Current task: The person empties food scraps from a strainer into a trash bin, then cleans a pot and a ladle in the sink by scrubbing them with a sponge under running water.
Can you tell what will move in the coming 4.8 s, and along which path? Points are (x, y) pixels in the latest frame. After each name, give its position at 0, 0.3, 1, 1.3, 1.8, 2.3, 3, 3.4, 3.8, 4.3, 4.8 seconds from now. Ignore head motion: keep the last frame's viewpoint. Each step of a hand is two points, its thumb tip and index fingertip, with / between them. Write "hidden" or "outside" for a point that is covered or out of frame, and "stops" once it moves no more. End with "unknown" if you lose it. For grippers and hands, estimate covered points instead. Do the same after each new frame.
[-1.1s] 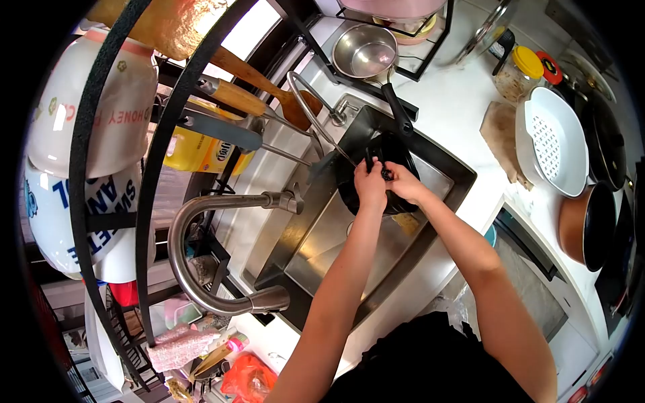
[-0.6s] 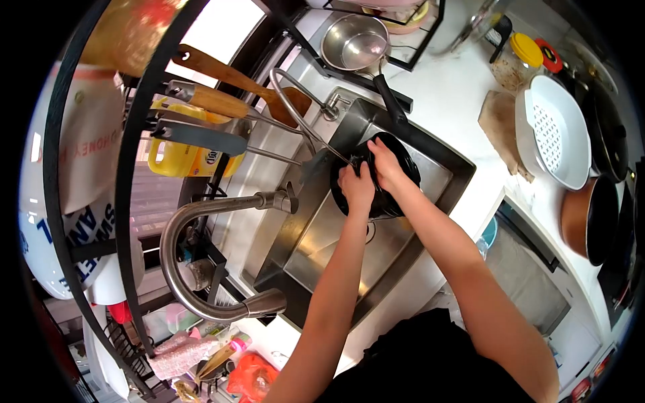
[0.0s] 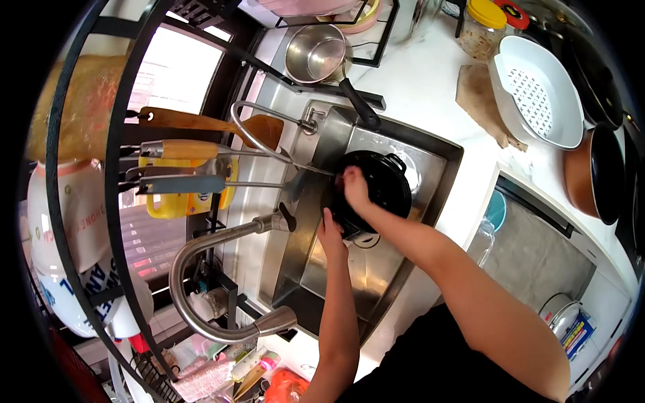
black two-handled pot: (369, 193) (366, 192) (355, 194) (356, 182) (348, 176) (361, 181) (357, 221) (389, 201) (375, 226) (380, 182) (367, 174)
left hand: (328, 211)/(335, 216) (320, 217)/(330, 227) (317, 223)/(327, 228) (331, 189)/(333, 196) (360, 183)/(359, 193) (353, 206)/(353, 211) (396, 207)/(390, 203) (445, 193)/(435, 191) (388, 220)/(382, 215) (340, 202)/(341, 205) (329, 197)/(332, 203)
right hand: (344, 173)/(345, 168) (363, 201)/(360, 191) (350, 193)/(352, 192) (352, 195)/(351, 194) (319, 117)/(332, 114) (328, 158)/(326, 145) (386, 235)/(389, 229) (412, 214)/(407, 203) (385, 253)/(387, 242) (369, 224)/(370, 211) (316, 131)/(318, 125)

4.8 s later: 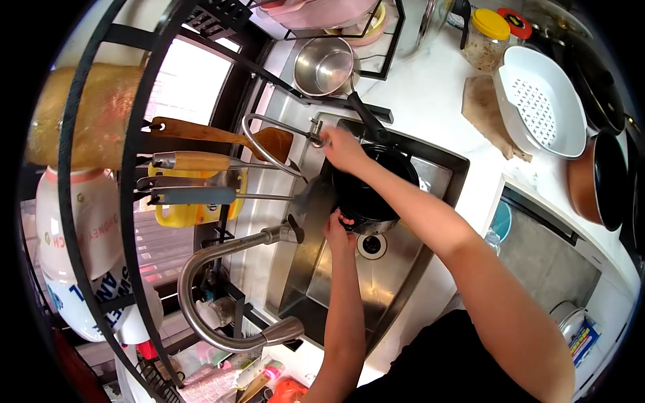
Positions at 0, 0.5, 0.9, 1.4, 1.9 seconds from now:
black two-handled pot: (375, 187) (361, 186) (362, 192) (361, 207) (339, 253)
yellow-brown sponge: (405, 216) (405, 216) (400, 252) (394, 286) (366, 308)
left hand: (337, 209)/(340, 215) (327, 214)/(329, 220) (330, 217)/(332, 224) (361, 234)/(362, 235) (342, 318)/(335, 310)
right hand: (325, 144)/(326, 139) (379, 179)/(382, 179) (404, 242)/(402, 238) (377, 280)/(379, 272) (352, 311)/(349, 303)

